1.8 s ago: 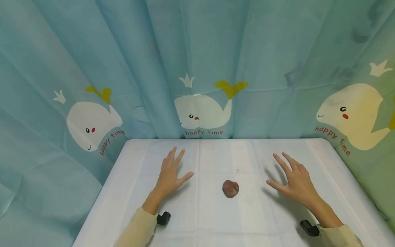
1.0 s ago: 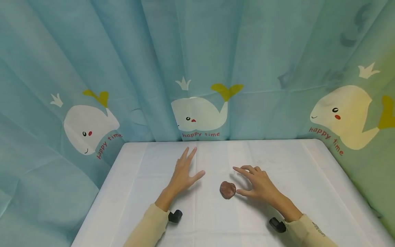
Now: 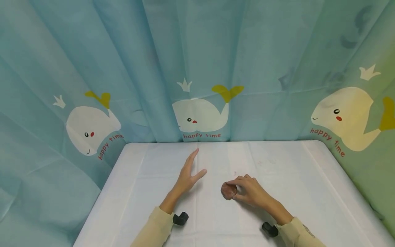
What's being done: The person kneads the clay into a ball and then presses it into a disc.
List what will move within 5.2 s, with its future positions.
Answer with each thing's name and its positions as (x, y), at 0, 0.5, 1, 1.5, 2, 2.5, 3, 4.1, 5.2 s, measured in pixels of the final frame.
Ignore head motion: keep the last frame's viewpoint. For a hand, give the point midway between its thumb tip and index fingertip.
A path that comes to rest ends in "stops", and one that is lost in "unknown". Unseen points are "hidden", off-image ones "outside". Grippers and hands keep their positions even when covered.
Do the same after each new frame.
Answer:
brown lump of clay: (229, 191) (229, 180) (221, 175) (223, 176) (226, 177) (227, 180) (227, 180) (225, 178) (227, 175)
left hand: (201, 159) (205, 153) (216, 149) (218, 149) (223, 150) (221, 150) (223, 150) (218, 148) (220, 145)
right hand: (230, 191) (231, 182) (223, 176) (226, 166) (231, 159) (236, 152) (237, 151) (228, 146) (232, 144)

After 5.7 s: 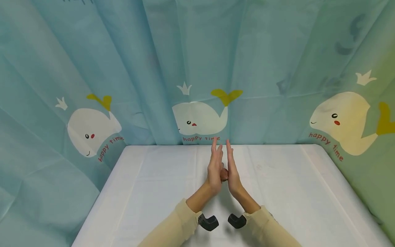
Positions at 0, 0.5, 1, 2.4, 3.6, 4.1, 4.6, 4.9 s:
left hand: (216, 143) (214, 142) (216, 143) (215, 142) (217, 140) (211, 136) (216, 136) (215, 137)
right hand: (230, 147) (225, 148) (227, 141) (226, 139) (234, 134) (224, 140) (229, 138) (223, 140)

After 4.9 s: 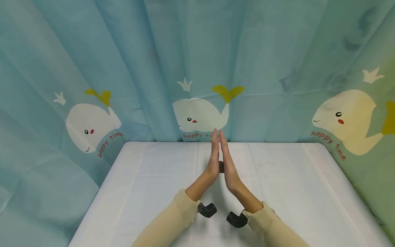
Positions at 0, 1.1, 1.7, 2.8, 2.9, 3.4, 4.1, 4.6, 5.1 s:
right hand: (224, 139) (229, 135) (226, 143) (228, 140) (221, 140) (227, 139) (226, 140) (231, 133) (231, 138)

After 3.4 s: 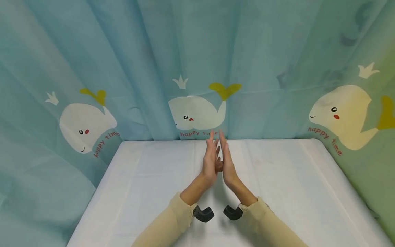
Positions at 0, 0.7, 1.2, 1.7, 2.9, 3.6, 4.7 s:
brown lump of clay: (219, 166) (220, 167) (220, 164) (221, 166) (218, 171) (225, 173) (216, 172)
left hand: (210, 134) (209, 135) (213, 138) (214, 138) (207, 139) (221, 142) (206, 136)
right hand: (224, 137) (223, 138) (228, 131) (228, 135) (220, 142) (231, 140) (221, 147)

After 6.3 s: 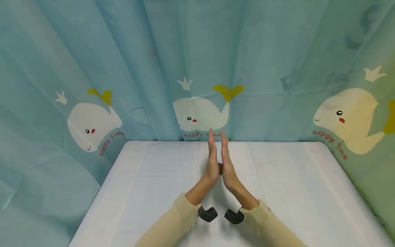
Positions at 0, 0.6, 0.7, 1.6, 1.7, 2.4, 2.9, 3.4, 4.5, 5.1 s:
brown lump of clay: (220, 169) (229, 168) (227, 168) (221, 172) (224, 171) (224, 174) (221, 173) (214, 174) (220, 173) (223, 175)
left hand: (212, 135) (220, 138) (217, 135) (215, 132) (216, 135) (218, 141) (215, 141) (207, 138) (213, 140) (219, 139)
right hand: (225, 139) (240, 132) (235, 136) (228, 144) (229, 141) (229, 144) (226, 144) (218, 149) (226, 144) (228, 147)

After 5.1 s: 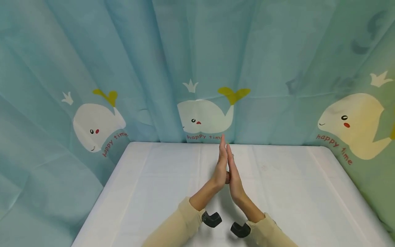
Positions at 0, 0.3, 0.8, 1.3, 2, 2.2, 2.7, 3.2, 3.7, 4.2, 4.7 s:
brown lump of clay: (228, 178) (235, 174) (232, 174) (234, 176) (231, 179) (236, 175) (230, 178) (228, 180) (230, 180) (233, 178) (236, 175)
left hand: (224, 141) (229, 147) (227, 145) (228, 147) (227, 146) (230, 148) (226, 146) (222, 144) (225, 145) (227, 148) (229, 145)
right hand: (233, 150) (244, 140) (241, 144) (242, 144) (238, 150) (244, 143) (235, 150) (232, 154) (236, 152) (241, 146) (245, 142)

